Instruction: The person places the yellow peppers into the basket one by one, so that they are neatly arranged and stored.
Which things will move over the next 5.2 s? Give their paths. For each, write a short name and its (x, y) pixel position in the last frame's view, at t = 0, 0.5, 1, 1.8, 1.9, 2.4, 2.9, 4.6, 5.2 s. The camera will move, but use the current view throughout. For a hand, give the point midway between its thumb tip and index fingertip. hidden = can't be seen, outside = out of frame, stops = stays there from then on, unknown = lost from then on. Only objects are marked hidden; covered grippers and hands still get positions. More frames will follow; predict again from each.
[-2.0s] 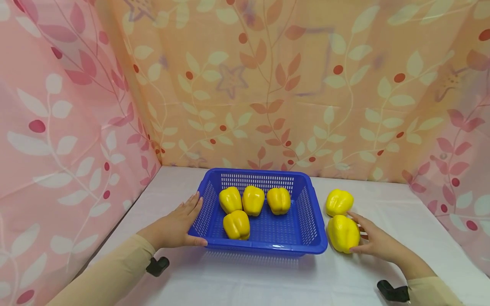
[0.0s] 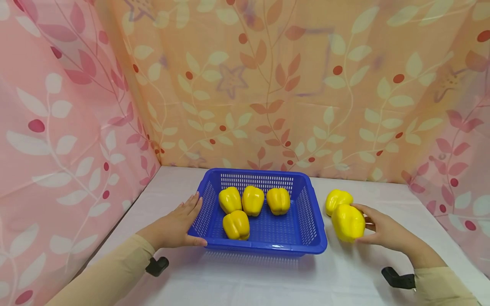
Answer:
yellow bell pepper: (348, 223) (349, 209) (338, 198) (302, 194) (298, 195) (279, 200) (269, 205) (257, 222) (258, 225)
right hand: (353, 223) (353, 209) (341, 198) (304, 194) (300, 195) (280, 199) (269, 204) (257, 221) (258, 226)

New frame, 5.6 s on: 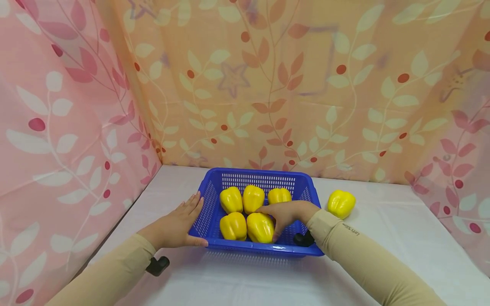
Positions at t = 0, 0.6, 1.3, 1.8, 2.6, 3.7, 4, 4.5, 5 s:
right hand: (261, 228) (258, 224) (261, 219) (267, 206) (288, 189) (330, 183) (340, 188) (350, 193) (350, 199)

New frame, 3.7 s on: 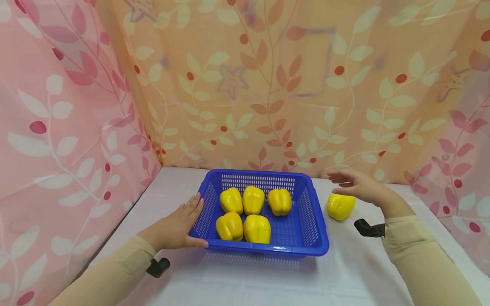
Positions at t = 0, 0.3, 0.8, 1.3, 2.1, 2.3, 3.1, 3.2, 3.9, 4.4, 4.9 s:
yellow bell pepper: (340, 207) (340, 207) (340, 207) (340, 207) (339, 205) (338, 205) (338, 205) (338, 205) (339, 203) (343, 185) (341, 175)
right hand: (329, 184) (339, 188) (349, 194) (349, 199) (341, 202) (340, 202) (339, 203) (339, 202) (340, 201) (346, 183) (344, 172)

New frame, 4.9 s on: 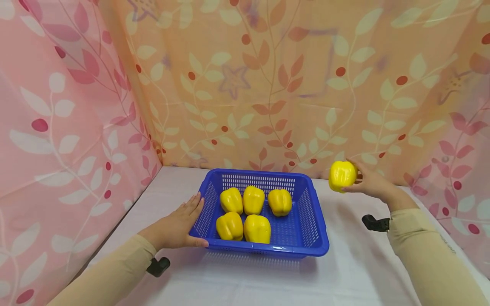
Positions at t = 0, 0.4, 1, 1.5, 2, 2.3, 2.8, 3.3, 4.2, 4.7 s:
yellow bell pepper: (342, 176) (335, 172) (315, 177) (299, 190) (288, 200) (284, 203) (279, 210) (277, 213) (280, 219) (281, 224)
right hand: (345, 172) (337, 169) (316, 175) (298, 189) (287, 199) (284, 203) (278, 210) (276, 212) (279, 219) (280, 223)

